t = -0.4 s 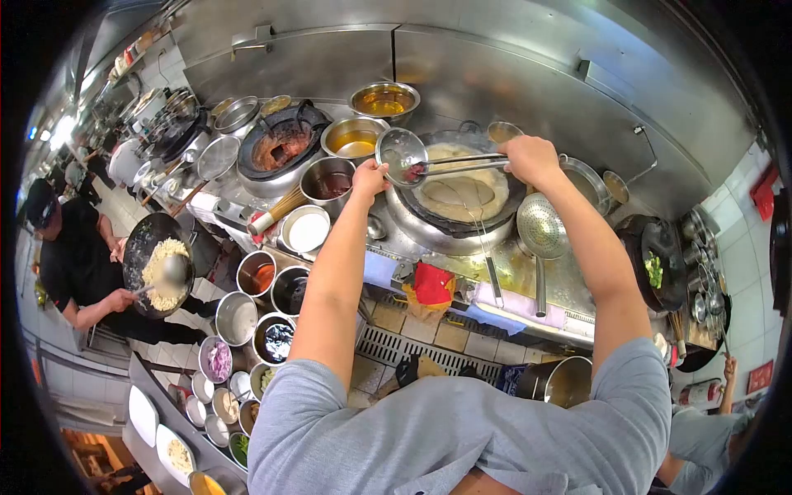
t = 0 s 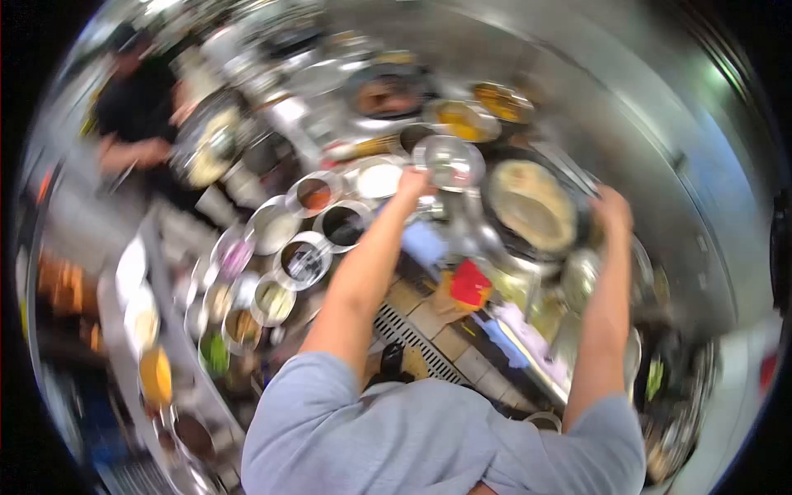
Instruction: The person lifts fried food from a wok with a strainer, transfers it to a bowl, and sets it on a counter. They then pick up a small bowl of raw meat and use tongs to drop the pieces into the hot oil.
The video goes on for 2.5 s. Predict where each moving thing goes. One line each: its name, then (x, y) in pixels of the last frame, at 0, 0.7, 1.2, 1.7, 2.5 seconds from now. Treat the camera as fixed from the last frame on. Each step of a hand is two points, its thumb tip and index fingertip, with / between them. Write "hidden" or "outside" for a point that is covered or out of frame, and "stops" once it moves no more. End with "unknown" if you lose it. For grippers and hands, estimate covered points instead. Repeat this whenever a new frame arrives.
small steel bowl: (448, 163) outside outside hidden hidden
long metal tongs: (567, 167) (333, 423) (377, 406) (596, 311) (502, 458)
left hand: (433, 167)/(430, 171) outside (296, 482)/(298, 473) (399, 369)/(398, 368) (430, 347)/(429, 348)
right hand: (593, 199)/(598, 186) (413, 420)/(396, 408) (446, 410)/(432, 394) (596, 369)/(603, 351) (485, 490)/(499, 486)

